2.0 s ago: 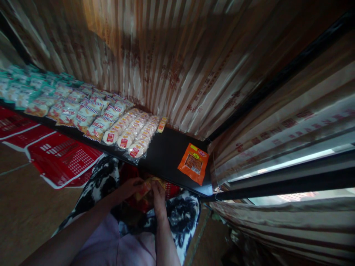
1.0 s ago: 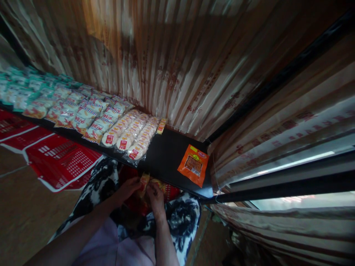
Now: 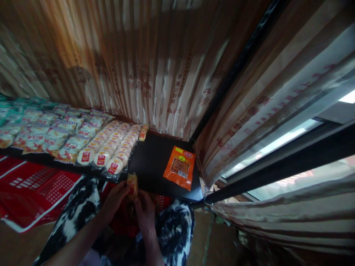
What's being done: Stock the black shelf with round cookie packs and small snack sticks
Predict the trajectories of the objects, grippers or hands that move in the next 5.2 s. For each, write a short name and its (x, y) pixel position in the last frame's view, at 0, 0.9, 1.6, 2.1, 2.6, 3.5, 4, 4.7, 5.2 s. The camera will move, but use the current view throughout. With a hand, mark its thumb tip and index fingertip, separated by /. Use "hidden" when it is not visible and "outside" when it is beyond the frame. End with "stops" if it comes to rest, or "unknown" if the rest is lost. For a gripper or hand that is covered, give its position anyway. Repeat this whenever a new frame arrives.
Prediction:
small yellow snack stick packets: (132, 185) (139, 163) (143, 151) (142, 144) (142, 139) (143, 134) stops
left hand: (131, 187)/(132, 187) (137, 164)/(138, 166) (142, 158)/(141, 154) (141, 151)/(141, 147) (143, 145)/(143, 143) (143, 142)/(141, 139) (145, 142)/(146, 140) stops
right hand: (137, 199)/(136, 192) (142, 173)/(139, 168) (145, 158)/(144, 160) (144, 149)/(143, 150) (144, 144)/(143, 145) (144, 141)/(144, 140) (146, 141)/(144, 140) (145, 142)/(144, 135) (146, 143)/(144, 137)

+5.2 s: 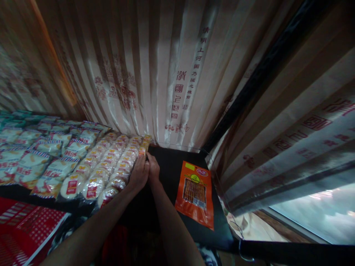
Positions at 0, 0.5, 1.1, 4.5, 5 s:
left hand: (146, 164)/(146, 155) (148, 165)/(148, 158) (149, 187)/(151, 180) (140, 231)/(143, 229) (135, 247)/(139, 240)
right hand: (148, 161)/(145, 152) (150, 163)/(147, 156) (150, 183)/(145, 173) (137, 230)/(140, 222) unknown

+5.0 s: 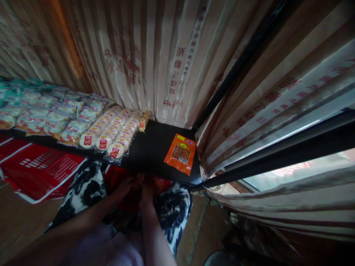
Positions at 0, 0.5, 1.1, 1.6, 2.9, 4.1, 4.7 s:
small yellow snack stick packets: (139, 180) (139, 179) (137, 180) (135, 181) (130, 187) (134, 173) (134, 170)
left hand: (135, 184)/(139, 181) (140, 182)/(140, 184) (138, 184)/(138, 184) (134, 184)/(135, 184) (130, 184)/(131, 189) (134, 177)/(137, 172) (132, 169)/(138, 166)

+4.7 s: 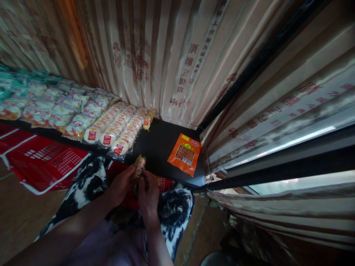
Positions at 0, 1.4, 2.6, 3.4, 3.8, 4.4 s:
small yellow snack stick packets: (139, 168) (144, 157) (147, 136) (147, 126) stops
left hand: (137, 167)/(142, 165) (141, 166)/(141, 155) (148, 145)/(148, 139) (146, 135)/(148, 131) (147, 134)/(148, 129) (148, 131)/(150, 127)
right hand: (144, 179)/(142, 170) (146, 167)/(144, 161) (149, 142)/(148, 138) (148, 133)/(148, 130) (148, 131)/(148, 128) (148, 130)/(150, 126)

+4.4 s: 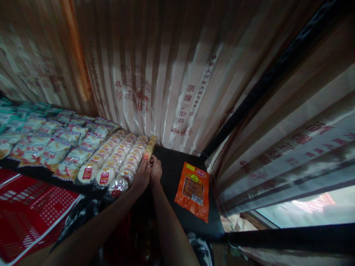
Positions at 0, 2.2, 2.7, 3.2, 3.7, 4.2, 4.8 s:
left hand: (149, 165)/(151, 159) (147, 161)/(149, 156) (147, 161)/(148, 156) (129, 184)/(129, 170) (129, 184)/(129, 171) (127, 187)/(126, 173) (137, 234)/(146, 224)
right hand: (149, 162)/(150, 157) (152, 144)/(154, 141) (155, 145)/(156, 142) (153, 148)/(155, 145) (150, 149)/(153, 145) (153, 151)/(157, 148) (158, 174)/(156, 168)

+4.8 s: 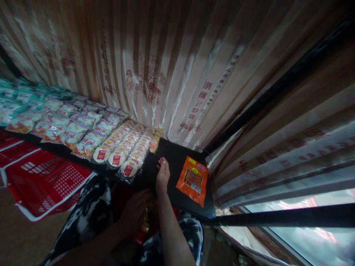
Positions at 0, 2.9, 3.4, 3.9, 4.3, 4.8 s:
left hand: (145, 207)/(153, 201) (139, 205)/(139, 209) (134, 205)/(136, 210) (135, 204)/(137, 209) (134, 205)/(137, 206) (135, 206)/(136, 210)

